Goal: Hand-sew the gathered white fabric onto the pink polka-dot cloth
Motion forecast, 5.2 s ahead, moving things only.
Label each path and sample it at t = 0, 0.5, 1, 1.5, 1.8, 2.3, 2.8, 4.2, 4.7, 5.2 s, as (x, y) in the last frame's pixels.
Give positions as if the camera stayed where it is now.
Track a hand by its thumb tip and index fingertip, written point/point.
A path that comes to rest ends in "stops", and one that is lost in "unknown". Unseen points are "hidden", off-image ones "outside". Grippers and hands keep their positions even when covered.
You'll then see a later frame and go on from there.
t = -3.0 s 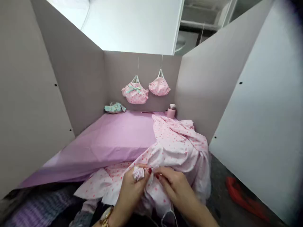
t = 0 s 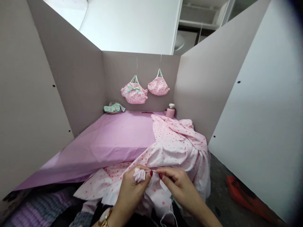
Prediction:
sewing needle with white thread: (155, 172) (155, 173) (155, 173) (157, 175) (158, 176) (158, 178) (157, 173) (154, 172) (170, 182) (160, 176)
left hand: (151, 172)/(152, 175) (151, 177)/(154, 178) (152, 171)/(152, 176) (154, 173)/(153, 177) (156, 173)/(155, 177) (158, 176)/(155, 180) (157, 172)/(155, 176) (156, 173)/(157, 178) (148, 166)/(149, 170) (142, 160)/(146, 161)
right hand: (161, 176)/(152, 172) (161, 177)/(151, 173) (161, 176)/(152, 172) (161, 178)/(153, 175) (161, 179)/(154, 177) (159, 178)/(158, 184) (160, 173)/(158, 169) (157, 175)/(150, 176) (189, 179)/(186, 182) (204, 198)/(185, 214)

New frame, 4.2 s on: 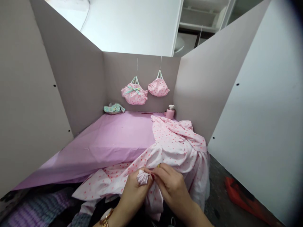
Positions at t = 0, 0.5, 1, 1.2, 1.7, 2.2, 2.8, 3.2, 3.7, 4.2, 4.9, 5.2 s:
sewing needle with white thread: (153, 173) (169, 183) (159, 177) (156, 175) (156, 182) (153, 177) (150, 172) (189, 220) hidden hidden (154, 170) (156, 168)
left hand: (155, 174)/(156, 179) (147, 167)/(148, 170) (141, 161)/(145, 161) (142, 164)/(145, 166) (143, 164)/(145, 167) (142, 163)/(144, 163) (146, 166)/(147, 169) (144, 164)/(146, 167) (142, 164)/(145, 164) (143, 164)/(145, 164) (150, 170)/(150, 174) (149, 169)/(149, 172)
right hand: (156, 176)/(149, 176) (187, 180)/(184, 183) (202, 199)/(183, 215) (156, 177)/(155, 177) (156, 185)/(158, 191) (182, 207)/(184, 222) (149, 174)/(148, 178) outside unknown

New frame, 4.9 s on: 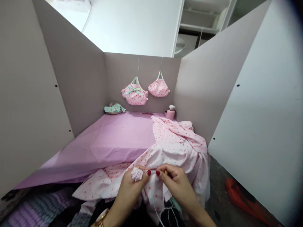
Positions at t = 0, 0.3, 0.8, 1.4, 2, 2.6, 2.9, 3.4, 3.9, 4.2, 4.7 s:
right hand: (156, 170)/(155, 177) (162, 170)/(158, 174) (158, 175)/(151, 176) (158, 175)/(151, 165) (159, 176)/(149, 172) (158, 176)/(148, 173) (159, 176)/(150, 175) (158, 177)/(151, 175) (158, 177)/(151, 175) (157, 176)/(151, 176) (156, 174)/(153, 175)

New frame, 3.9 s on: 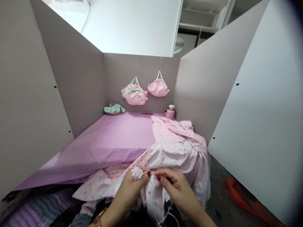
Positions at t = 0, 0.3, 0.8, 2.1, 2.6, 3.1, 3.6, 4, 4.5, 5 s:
sewing needle with white thread: (153, 174) (153, 174) (153, 173) (128, 155) (153, 171) (177, 183) (190, 180) (147, 166) (228, 216) (191, 194)
left hand: (152, 171)/(151, 175) (152, 171)/(151, 175) (151, 170)/(150, 174) (126, 150)/(126, 151) (152, 172)/(156, 178) (146, 165)/(145, 168) (137, 160)/(139, 161) (144, 164)/(144, 166) (139, 160)/(139, 163) (138, 160)/(138, 162)
right hand: (158, 177)/(151, 175) (157, 175)/(151, 176) (156, 174)/(153, 175) (167, 185)/(161, 182) (154, 171)/(150, 176) (202, 178)/(198, 182) (187, 185)/(187, 189) (149, 171)/(146, 169) (206, 204)/(199, 214) (186, 190)/(186, 196)

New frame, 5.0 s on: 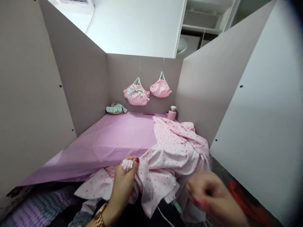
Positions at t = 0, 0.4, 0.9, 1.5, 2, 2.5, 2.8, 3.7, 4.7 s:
sewing needle with white thread: (189, 194) (146, 177) (147, 185) (151, 175) (153, 167) (160, 165) (152, 171) (152, 170) (153, 173)
left hand: (138, 159)/(138, 161) (143, 162)/(142, 165) (143, 162)/(142, 164) (142, 161)/(142, 165) (148, 167)/(147, 169) (149, 167)/(148, 171) (149, 168)/(148, 172) (148, 169)/(149, 172) (149, 171)/(150, 175)
right hand: (184, 190)/(184, 196) (148, 179)/(146, 183) (147, 187)/(147, 193) unknown

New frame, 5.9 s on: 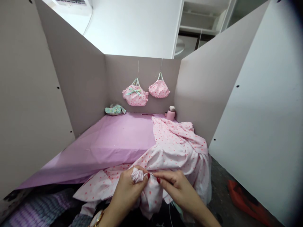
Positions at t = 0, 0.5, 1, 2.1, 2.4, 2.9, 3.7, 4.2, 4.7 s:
sewing needle with white thread: (153, 175) (153, 175) (154, 178) (156, 183) (155, 180) (154, 178) (146, 166) (167, 184) (167, 173)
left hand: (148, 174)/(149, 179) (150, 174)/(149, 178) (152, 176)/(151, 179) (156, 182)/(153, 186) (155, 179)/(151, 185) (156, 177)/(154, 184) (141, 163)/(143, 164) (146, 167)/(147, 171) (140, 162)/(141, 164)
right hand: (158, 180)/(148, 174) (158, 179)/(149, 176) (158, 180)/(151, 179) (158, 184)/(155, 186) (158, 180)/(155, 184) (155, 178)/(153, 180) (157, 178)/(152, 174) (183, 187)/(174, 192) (165, 180)/(163, 177)

